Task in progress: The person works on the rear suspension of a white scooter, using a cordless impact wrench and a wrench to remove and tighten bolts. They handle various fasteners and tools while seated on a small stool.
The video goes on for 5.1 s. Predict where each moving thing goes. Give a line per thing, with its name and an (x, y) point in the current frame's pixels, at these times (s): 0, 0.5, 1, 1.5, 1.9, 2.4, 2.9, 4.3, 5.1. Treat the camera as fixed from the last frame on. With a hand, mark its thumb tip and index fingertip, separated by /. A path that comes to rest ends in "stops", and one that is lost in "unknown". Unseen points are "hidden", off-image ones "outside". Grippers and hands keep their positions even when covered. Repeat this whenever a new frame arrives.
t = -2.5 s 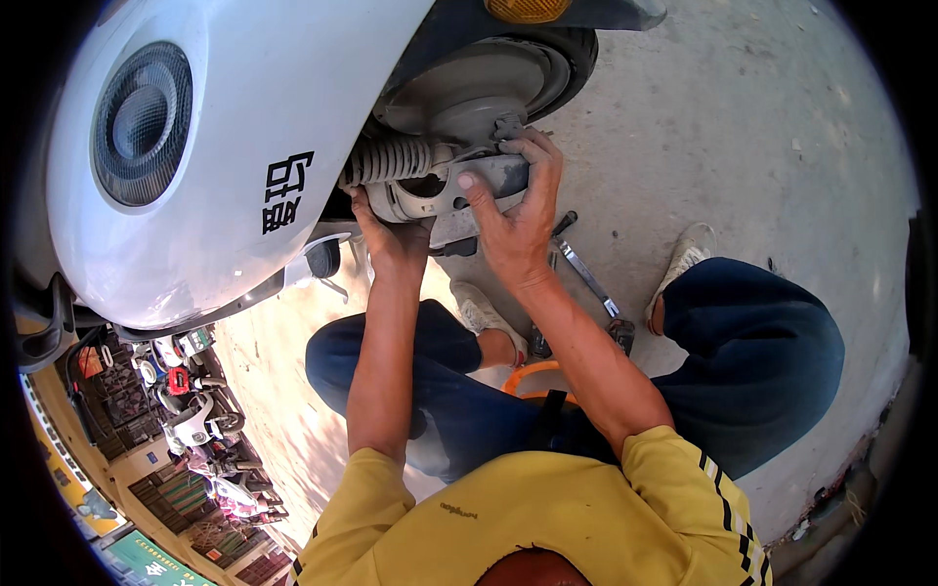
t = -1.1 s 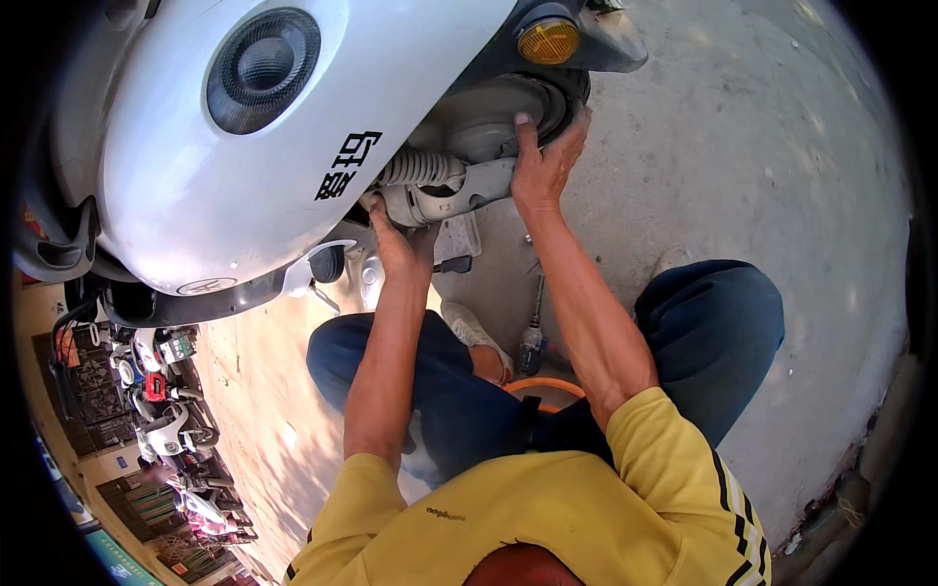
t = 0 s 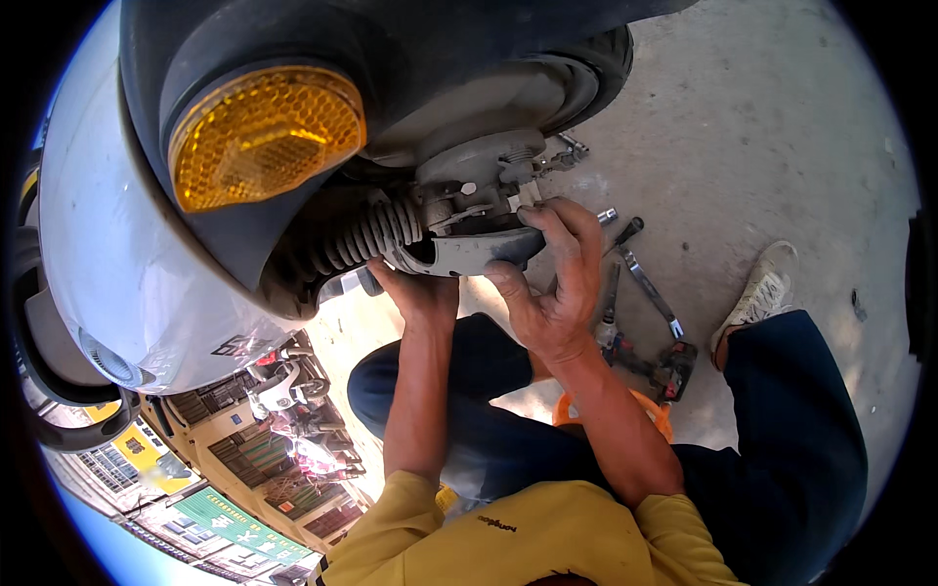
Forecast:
gray plastic swingarm cover: (462, 252) (474, 262) (482, 266) (481, 237) (470, 219) (487, 178) (486, 189) (496, 200) (492, 207)
left hand: (370, 240)/(399, 200) (370, 242)/(391, 208) (366, 249)/(394, 211) (368, 247)/(399, 209) (394, 240)/(431, 197) (447, 212)/(488, 185) (413, 214)/(468, 183) (436, 211)/(463, 188) (444, 209)/(467, 189)
right hand: (488, 267)/(534, 212) (495, 285)/(539, 229) (497, 294)/(540, 232) (507, 249)/(552, 186) (525, 232)/(569, 181) (545, 187)/(597, 124) (533, 187)/(577, 120) (661, 14)/(730, 42) (543, 206)/(611, 142)

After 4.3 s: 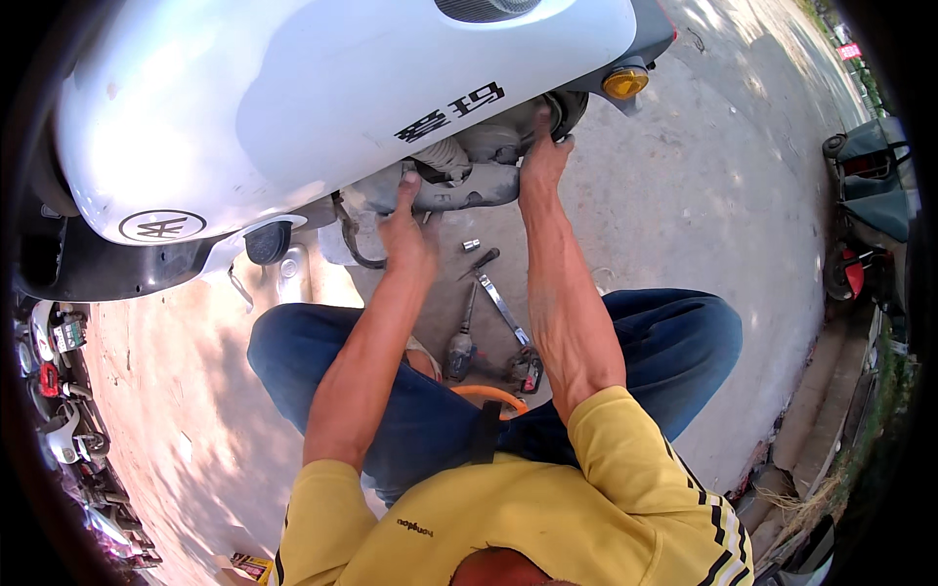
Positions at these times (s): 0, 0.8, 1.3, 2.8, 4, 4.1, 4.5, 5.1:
gray plastic swingarm cover: (447, 188) (443, 192) (439, 195) (498, 185) (553, 177) (537, 197) (372, 311) (308, 293)
left hand: (409, 177)/(405, 179) (413, 179)/(409, 180) (365, 167)/(372, 171) (325, 203)/(313, 170) (382, 205)/(371, 223) (405, 234)/(390, 246) (310, 306)/(308, 319) (288, 303)/(282, 310)
right hand: (588, 116)/(602, 140) (510, 185)/(540, 168) (489, 203)/(520, 176) (493, 209)/(491, 211) (530, 196)/(513, 205) (520, 208)/(504, 217) (449, 276)/(453, 279) (467, 311)/(476, 314)

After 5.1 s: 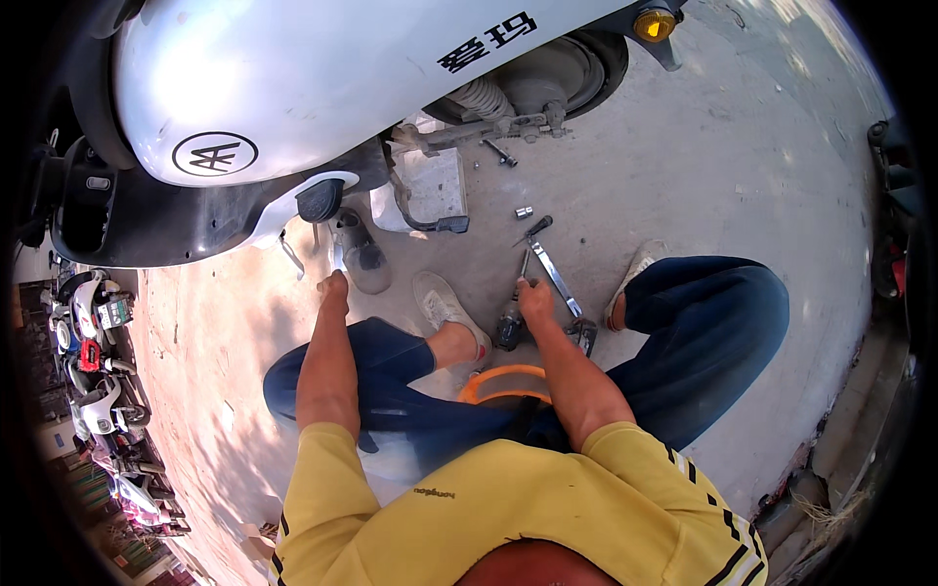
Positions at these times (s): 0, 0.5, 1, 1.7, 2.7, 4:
cordless impact wrench: (510, 325) (509, 323) (513, 307) (520, 274) (523, 261) (513, 301)
long dark socket: (525, 262) (517, 267) (506, 266) (497, 166) (501, 146) (513, 246)
left hand: (333, 274)/(327, 281) (449, 265)/(439, 266) (510, 246)/(490, 265) (510, 169)/(514, 183) (510, 152)/(513, 167) (477, 202)/(474, 208)
right hand: (514, 280)/(523, 285) (527, 332)/(532, 315) (528, 324)/(535, 304) (528, 287)/(536, 259) (516, 263)/(521, 243) (527, 314)/(528, 290)

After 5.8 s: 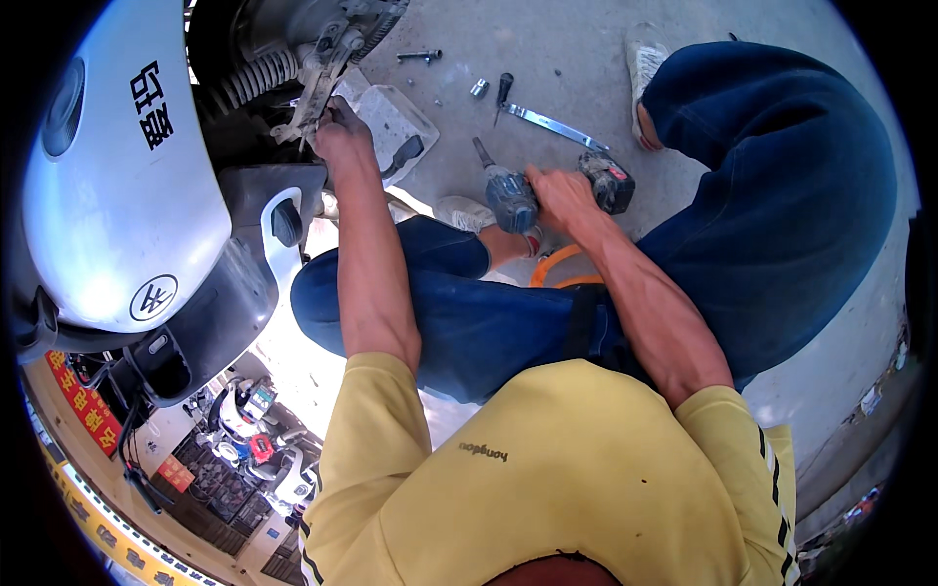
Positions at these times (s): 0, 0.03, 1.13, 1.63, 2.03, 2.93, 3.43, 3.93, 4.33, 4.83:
cordless impact wrench: (511, 198) (513, 199) (524, 204) (527, 205) (532, 203) (513, 177) (547, 176) (576, 148) (562, 97) (501, 124)
long dark socket: (482, 151) (482, 152) (496, 166) (500, 172) (502, 171) (457, 130) (454, 109) (440, 89) (440, 89) hidden
short chrome socket: (479, 88) (479, 88) (479, 88) (479, 88) (479, 88) (479, 88) (479, 88) (485, 83) (491, 78) (433, 103)
left hand: (313, 116)/(318, 101) (313, 115)/(318, 100) (303, 127)/(311, 107) (300, 135)/(310, 117) (321, 131)/(329, 116) (466, 115)/(482, 128) (474, 122)/(459, 112) (498, 108)/(491, 88) (480, 68)/(486, 74) (427, 88)/(444, 93)
right hand: (538, 201)/(533, 179) (540, 201)/(534, 179) (553, 205)/(544, 188) (555, 207)/(547, 189) (560, 207)/(552, 191) (523, 199)/(526, 173) (548, 194)/(554, 173) (551, 169)/(563, 159) (532, 123)/(542, 115) (482, 164)/(485, 142)

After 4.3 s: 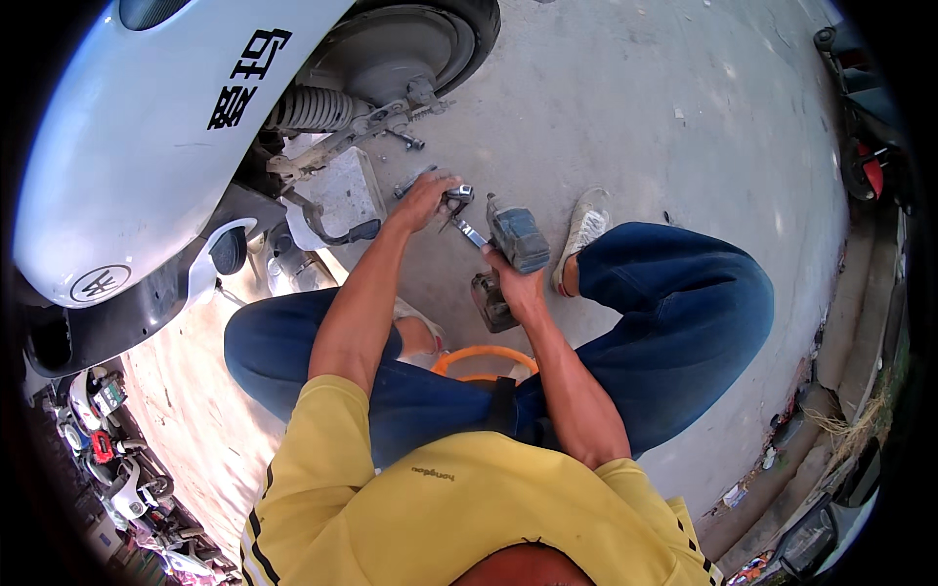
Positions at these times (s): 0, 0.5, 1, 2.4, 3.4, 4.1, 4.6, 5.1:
cordless impact wrench: (517, 239) (468, 260) (459, 242) (441, 198) (440, 199) (442, 198) (434, 202) (441, 238)
short chrome socket: (460, 192) (423, 211) (427, 171) (415, 130) (412, 128) (411, 130) (405, 129) (422, 182)
left hand: (456, 181)/(457, 186) (432, 200)/(436, 204) (425, 159)/(444, 165) (423, 140)/(439, 152) (422, 139)/(438, 150) (428, 139)/(433, 150) (418, 136)/(422, 138) (424, 177)/(411, 176)
right hand: (485, 252)/(494, 246) (438, 276)/(445, 257) (450, 245)/(453, 225) (427, 193)/(426, 183) (424, 190)/(423, 179) (428, 198)/(429, 184) (425, 200)/(429, 180) (445, 253)/(453, 226)

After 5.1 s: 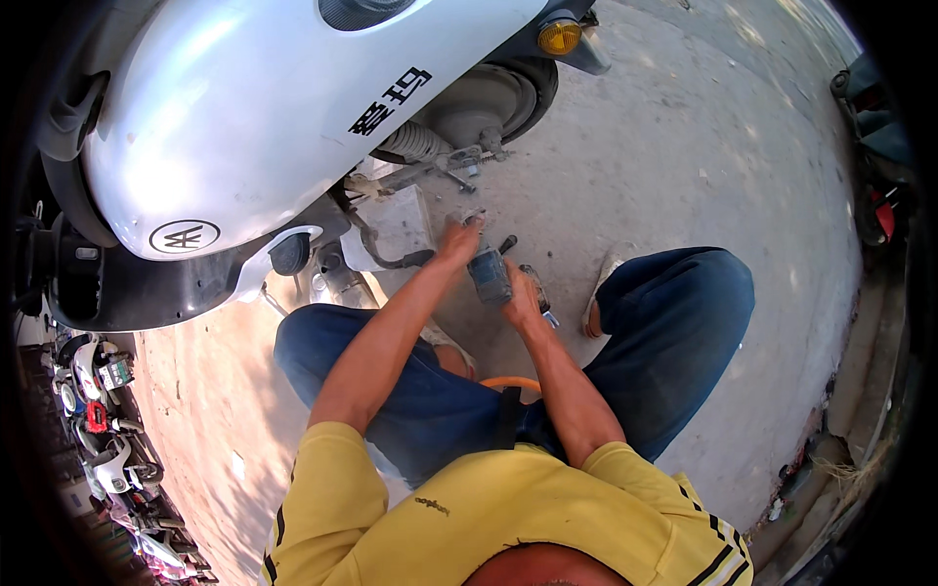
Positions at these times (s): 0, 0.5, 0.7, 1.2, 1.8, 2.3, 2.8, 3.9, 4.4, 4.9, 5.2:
cordless impact wrench: (490, 272) (484, 286) (468, 293) (465, 306) stops
short chrome socket: (476, 221) (485, 261) (481, 262) (477, 266) (472, 272) stops
left hand: (479, 218)/(466, 216) (480, 283)/(468, 269) (451, 278)/(440, 263) (486, 266)/(479, 242) (459, 301)/(451, 252) (462, 363)/(432, 316) (509, 365)/(471, 331) (622, 286)/(609, 286) (642, 226)/(626, 223) (651, 181)/(631, 175) (652, 164)/(633, 160)
right hand: (490, 287)/(499, 264) (491, 313)/(497, 289) (490, 316)/(492, 292) (574, 247)/(583, 221) (598, 233)/(602, 229) (544, 268)/(546, 257) (536, 237)/(535, 229) (676, 218)/(670, 204) (649, 168)/(643, 169) (621, 125)/(618, 130) (620, 103)/(617, 109)

